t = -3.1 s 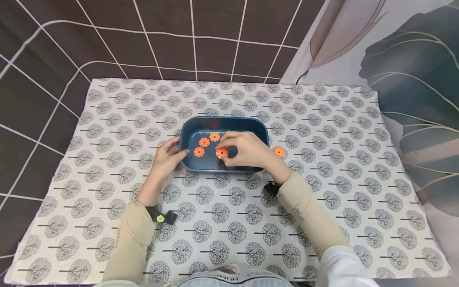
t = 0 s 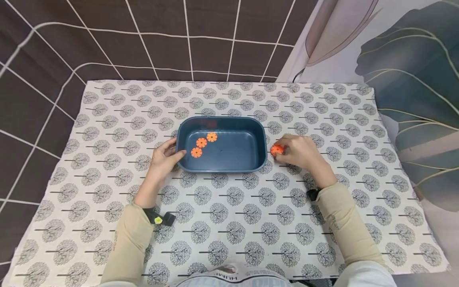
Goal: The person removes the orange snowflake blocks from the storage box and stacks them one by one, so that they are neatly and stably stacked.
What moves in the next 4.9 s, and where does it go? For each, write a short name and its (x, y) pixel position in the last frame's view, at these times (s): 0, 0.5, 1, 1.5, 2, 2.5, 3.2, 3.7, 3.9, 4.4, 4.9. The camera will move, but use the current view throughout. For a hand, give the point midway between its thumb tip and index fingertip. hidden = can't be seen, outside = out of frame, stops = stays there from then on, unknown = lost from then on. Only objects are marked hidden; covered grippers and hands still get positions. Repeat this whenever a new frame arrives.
right hand: (278, 150) (278, 151) (278, 151) (276, 145) (266, 133) (244, 131) (218, 136) (195, 149) (192, 152) stops

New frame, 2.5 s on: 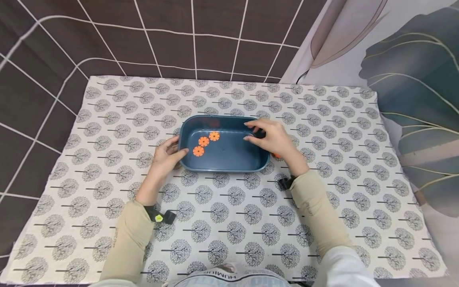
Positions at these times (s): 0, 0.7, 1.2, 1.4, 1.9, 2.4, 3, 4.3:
right hand: (248, 131) (221, 136) (198, 148) (195, 151) (195, 153) stops

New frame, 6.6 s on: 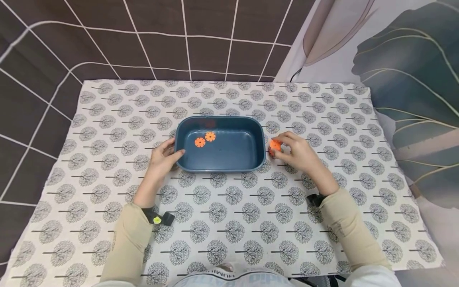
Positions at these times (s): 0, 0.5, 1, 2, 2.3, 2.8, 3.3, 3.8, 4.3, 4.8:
right hand: (277, 146) (278, 148) (276, 151) (275, 151) (274, 149) (274, 138) (258, 122) (233, 112) (213, 114) (198, 130)

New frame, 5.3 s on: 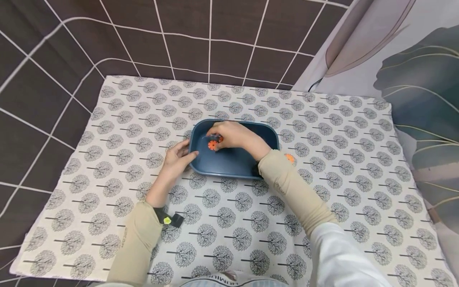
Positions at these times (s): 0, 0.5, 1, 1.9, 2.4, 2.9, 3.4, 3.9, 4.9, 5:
orange snowflake block: (213, 145) (213, 145) (212, 146) (212, 145) (213, 145) (220, 143) (227, 135) (252, 133) (288, 143) (290, 146)
right hand: (212, 143) (213, 147) (212, 148) (213, 147) (213, 146) (221, 145) (230, 138) (255, 135) (291, 146) (292, 148)

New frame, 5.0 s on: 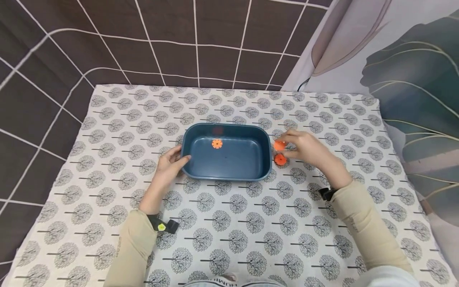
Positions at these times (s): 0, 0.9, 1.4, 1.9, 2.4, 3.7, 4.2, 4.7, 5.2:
orange snowflake block: (280, 146) (281, 157) stops
right hand: (283, 148) (284, 159) (282, 160) (283, 161) (284, 158) (261, 139) (242, 127) (218, 127) (210, 133)

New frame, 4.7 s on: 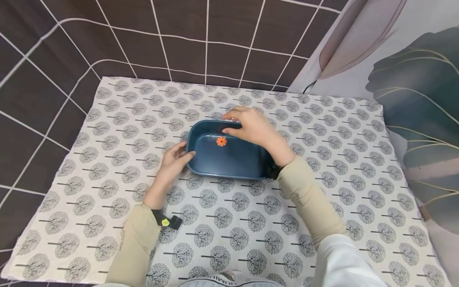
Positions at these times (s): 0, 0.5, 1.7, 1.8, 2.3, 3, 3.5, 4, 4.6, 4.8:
orange snowflake block: (222, 142) (222, 142) (219, 144) (220, 144) (219, 145) (221, 143) (220, 131) (243, 126) (276, 135) (284, 142)
right hand: (225, 125) (216, 130) (219, 146) (220, 146) (220, 146) (222, 145) (221, 133) (244, 127) (277, 138) (285, 144)

